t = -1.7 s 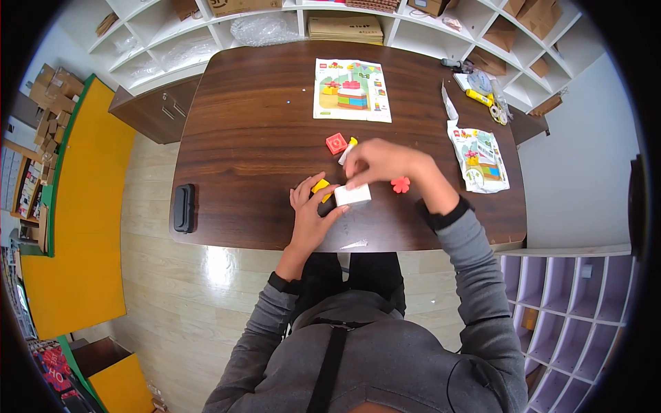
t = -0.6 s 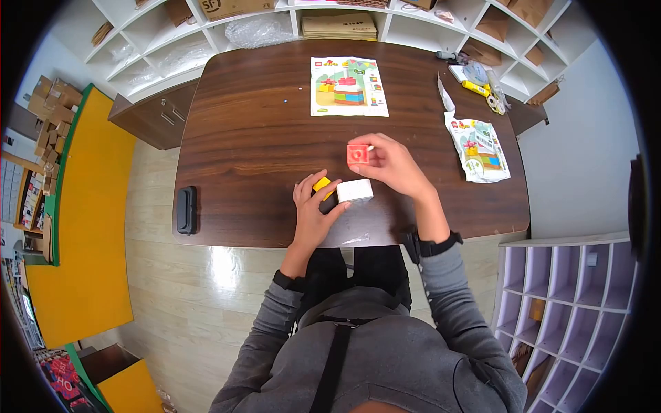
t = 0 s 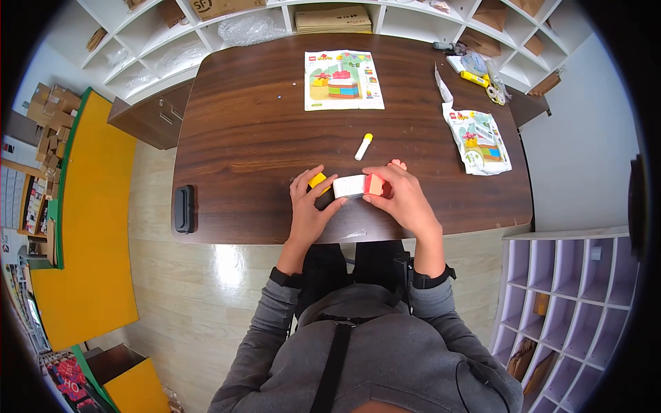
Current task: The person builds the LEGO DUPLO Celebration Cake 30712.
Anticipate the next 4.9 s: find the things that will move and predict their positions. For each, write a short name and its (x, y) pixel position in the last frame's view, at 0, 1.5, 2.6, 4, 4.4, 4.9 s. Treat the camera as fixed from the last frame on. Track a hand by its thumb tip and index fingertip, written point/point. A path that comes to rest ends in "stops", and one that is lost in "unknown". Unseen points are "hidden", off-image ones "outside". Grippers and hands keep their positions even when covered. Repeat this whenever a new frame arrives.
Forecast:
white-topped multicolor brick cake base: (350, 186) (340, 190) (346, 192) (339, 193) (338, 192) (343, 183)
coral square brick: (375, 185) (349, 186) (347, 187) (344, 188) (344, 189) (347, 175)
white toy candle with yellow flame: (364, 147) (364, 147) (361, 146) (347, 178) (348, 181) (355, 162)
left hand: (342, 199)/(335, 176) (344, 200)/(337, 176) (342, 199)/(337, 175) (345, 199)/(337, 174) (345, 200)/(337, 175) (346, 202)/(310, 159)
right hand: (370, 194)/(370, 168) (358, 186)/(354, 176) (367, 151)/(364, 143) (345, 180)/(345, 164) (347, 181)/(348, 166) (346, 165)/(355, 156)

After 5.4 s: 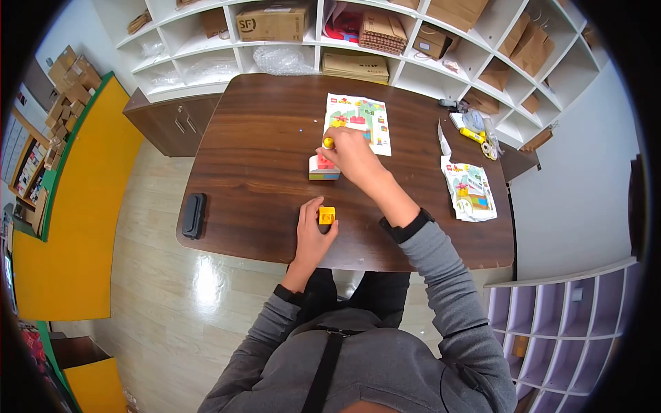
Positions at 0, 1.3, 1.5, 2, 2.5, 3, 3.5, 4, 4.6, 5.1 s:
coral square brick: (325, 161) (314, 162) (314, 162) (314, 162) (314, 162) (316, 161) (335, 164) (339, 164) stops
white toy candle with yellow flame: (328, 145) (313, 150) (313, 150) (313, 150) (313, 150) (314, 148) (335, 153) stops
yellow square brick: (326, 215) (372, 210) (372, 211) (367, 214) (368, 203) (355, 183) (357, 181) (359, 180) stops
pink flower piece: hidden (406, 208) (395, 205) (377, 206) (377, 197) (362, 178) (363, 176) stops
left hand: (335, 219)/(322, 196) (377, 217)/(369, 195) (373, 218)/(369, 195) (372, 217)/(365, 192) (363, 215)/(350, 182) (306, 173)/(301, 151) (315, 180)/(312, 163) (324, 179)/(323, 158) (217, 206)/(196, 194) (204, 224)/(185, 214)
right hand: (321, 150)/(331, 141) (401, 215)/(407, 199) (393, 213)/(397, 196) (376, 215)/(378, 199) (375, 203)/(380, 186) (358, 184)/(367, 168) (359, 182)/(368, 168) (360, 183)/(372, 152) (387, 213)/(396, 194) (391, 216)/(395, 202)

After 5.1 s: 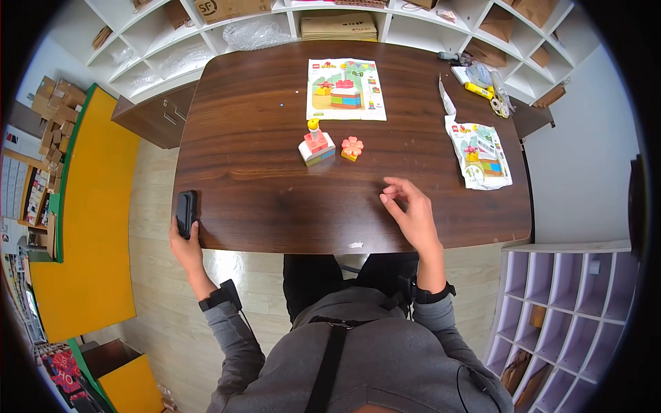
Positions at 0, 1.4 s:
black plastic cover: (186, 214) (421, 278)
left hand: (195, 221)/(174, 214) (238, 399)/(201, 412)
right hand: (385, 194)/(389, 178) (560, 334)/(554, 159)

